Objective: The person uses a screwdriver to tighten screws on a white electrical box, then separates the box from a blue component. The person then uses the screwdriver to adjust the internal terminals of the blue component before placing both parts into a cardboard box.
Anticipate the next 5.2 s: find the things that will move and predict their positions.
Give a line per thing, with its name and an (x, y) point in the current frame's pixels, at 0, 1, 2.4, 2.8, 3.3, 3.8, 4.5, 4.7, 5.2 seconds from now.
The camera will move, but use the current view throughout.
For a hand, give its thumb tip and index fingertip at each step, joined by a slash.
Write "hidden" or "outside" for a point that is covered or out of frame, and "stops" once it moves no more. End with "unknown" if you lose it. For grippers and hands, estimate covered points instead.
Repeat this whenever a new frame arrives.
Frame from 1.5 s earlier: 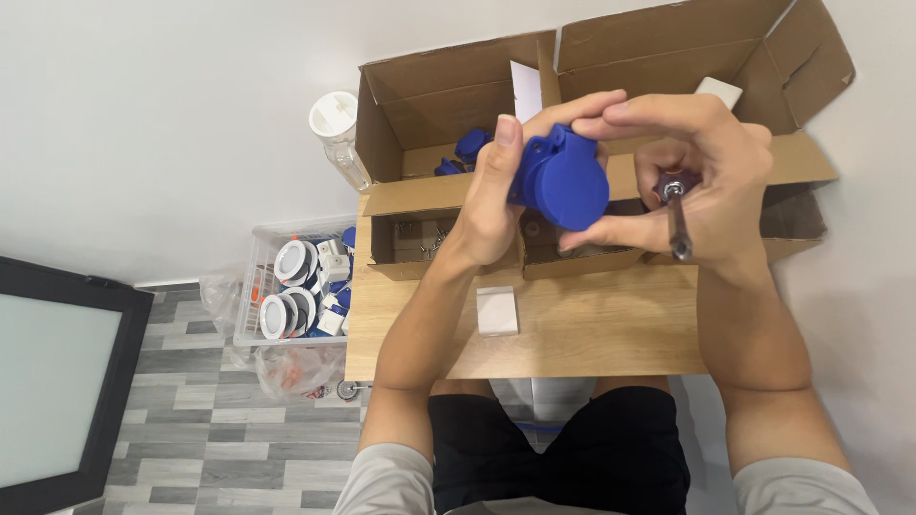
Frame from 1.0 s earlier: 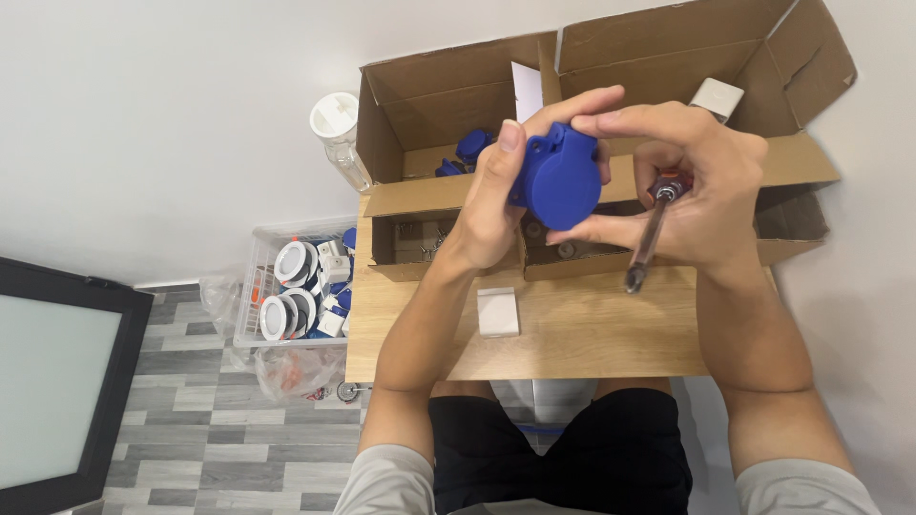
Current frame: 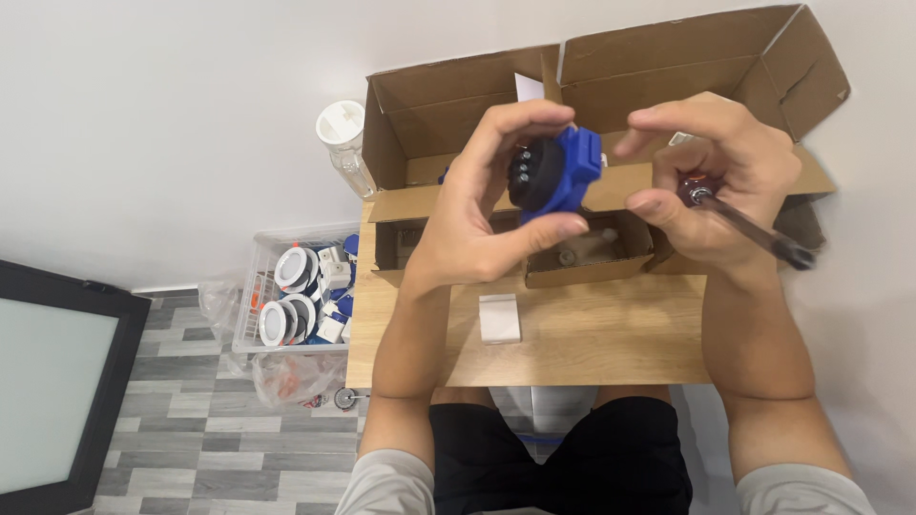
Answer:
blue socket with black terminal back: (555, 172) (579, 168) (568, 161) (552, 149) (473, 109) (444, 110) (485, 157) stops
orange-handled screwdriver: (719, 207) (687, 210) (679, 210) (665, 206) (521, 277) (495, 318) (502, 315) (503, 316) (694, 231)
white electrical box: (499, 318) (499, 318) (499, 318) (499, 318) (499, 318) (499, 318) (493, 327) (491, 330) (572, 211)
left hand: (583, 222)/(564, 120) (584, 222)/(569, 105) (549, 182)/(569, 110) (561, 178)/(560, 91) (509, 114)/(452, 99) (468, 98)/(455, 96) (486, 130)/(476, 115) (486, 117)/(478, 101) (506, 193)/(532, 115)
right hand: (632, 196)/(642, 115) (616, 168)/(623, 134) (599, 181)/(614, 156) (594, 169)/(613, 131) (518, 288)/(493, 289) (486, 360)/(454, 328) (503, 347)/(492, 324) (505, 357)/(486, 329) (574, 248)/(581, 157)

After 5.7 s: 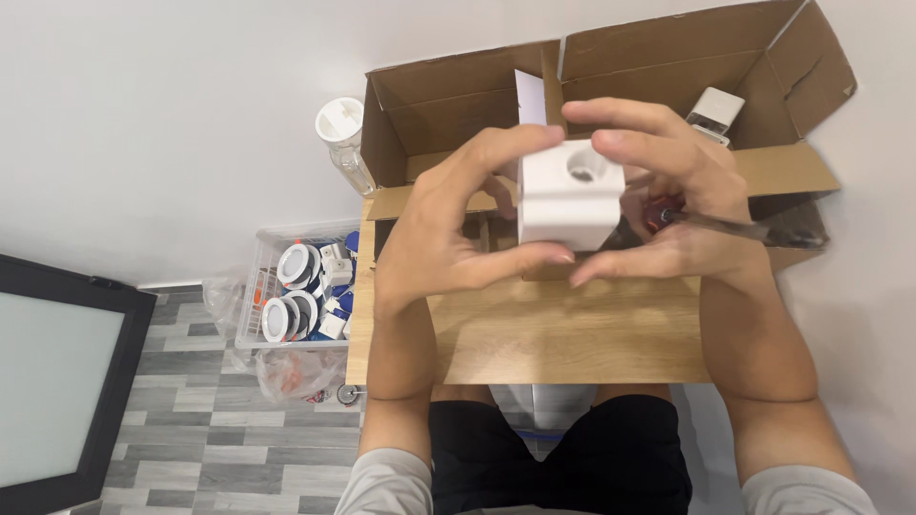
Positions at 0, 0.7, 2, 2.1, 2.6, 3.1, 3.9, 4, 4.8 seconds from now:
orange-handled screwdriver: (694, 220) (702, 219) (717, 234) (708, 240) (695, 247) (704, 235) (711, 258) (709, 257) (716, 254)
left hand: (571, 258)/(554, 141) (560, 230)/(582, 218) (574, 283)/(541, 135) (583, 279)/(546, 132) (561, 230)/(542, 131) (551, 241)/(540, 160) (555, 256)/(531, 127) (560, 251)/(532, 133) (572, 263)/(532, 154)
right hand: (569, 274)/(601, 142) (603, 281)/(608, 133) (578, 236)/(633, 132) (573, 230)/(624, 143) (558, 236)/(618, 154) (590, 241)/(625, 115) (598, 217)/(632, 157) (595, 227)/(636, 169) (590, 229)/(649, 150)

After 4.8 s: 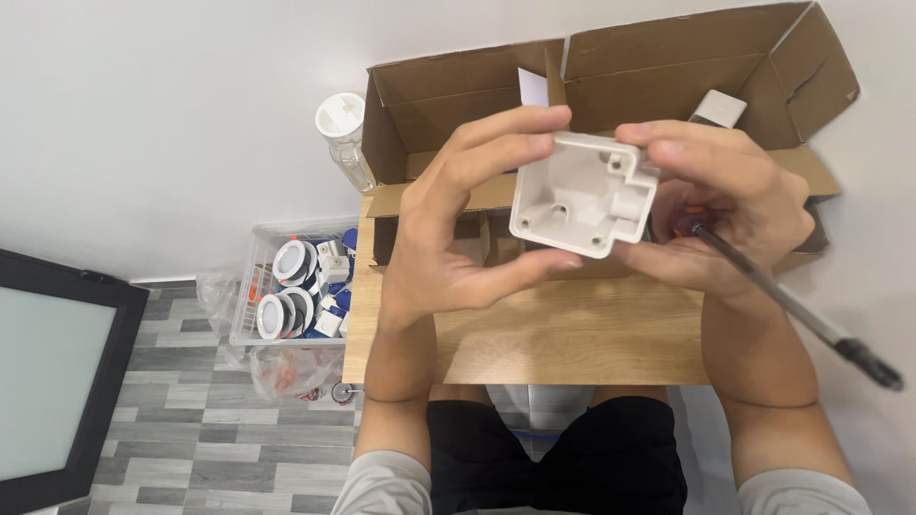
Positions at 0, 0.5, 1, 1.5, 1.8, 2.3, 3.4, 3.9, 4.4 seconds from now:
orange-handled screwdriver: (727, 252) (680, 272) (688, 272) (678, 272) (670, 273) (672, 274) (661, 317) (704, 332) (708, 330)
white electrical box: (581, 195) (578, 169) (576, 169) (587, 204) (587, 195) (580, 183) (659, 86) (618, 127) (587, 141)
left hand: (583, 258)/(547, 146) (593, 244)/(542, 114) (578, 227)/(544, 134) (563, 251)/(569, 216) (580, 273)/(552, 148) (557, 218)/(549, 149) (645, 108)/(641, 69) (587, 121)/(616, 107) (567, 121)/(577, 127)
right hand: (598, 226)/(661, 146) (588, 230)/(619, 197) (586, 218)/(629, 188) (596, 234)/(651, 161) (600, 226)/(652, 193) (576, 217)/(623, 194) (570, 319)/(558, 287) (630, 340)/(597, 337) (649, 336)/(617, 356)

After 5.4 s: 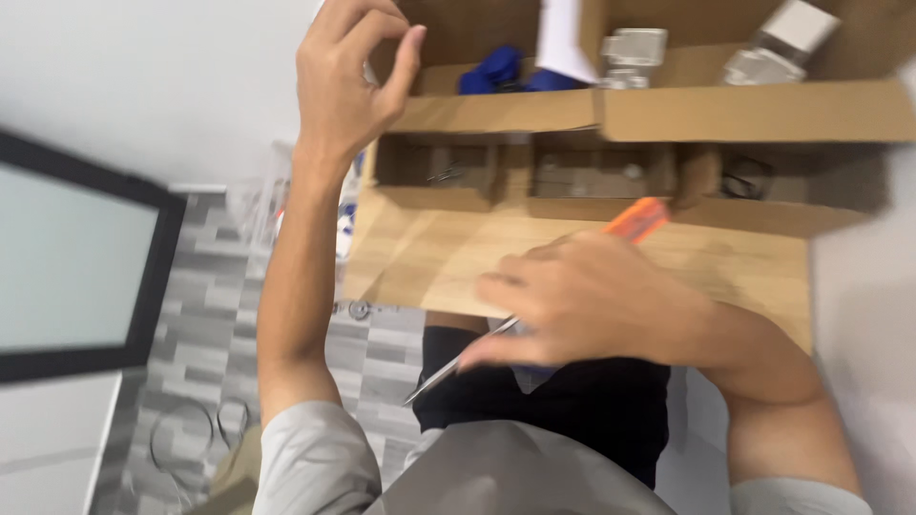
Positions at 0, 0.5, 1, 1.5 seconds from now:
orange-handled screwdriver: (537, 303) (558, 258) (631, 264) (664, 274)
left hand: (411, 23)/(404, 45) (297, 134)/(289, 142) (351, 171)/(336, 145) (358, 174)/(340, 149)
right hand: (465, 360)/(512, 300) (535, 268)/(541, 260) (607, 253)/(608, 251) (640, 259)/(639, 253)

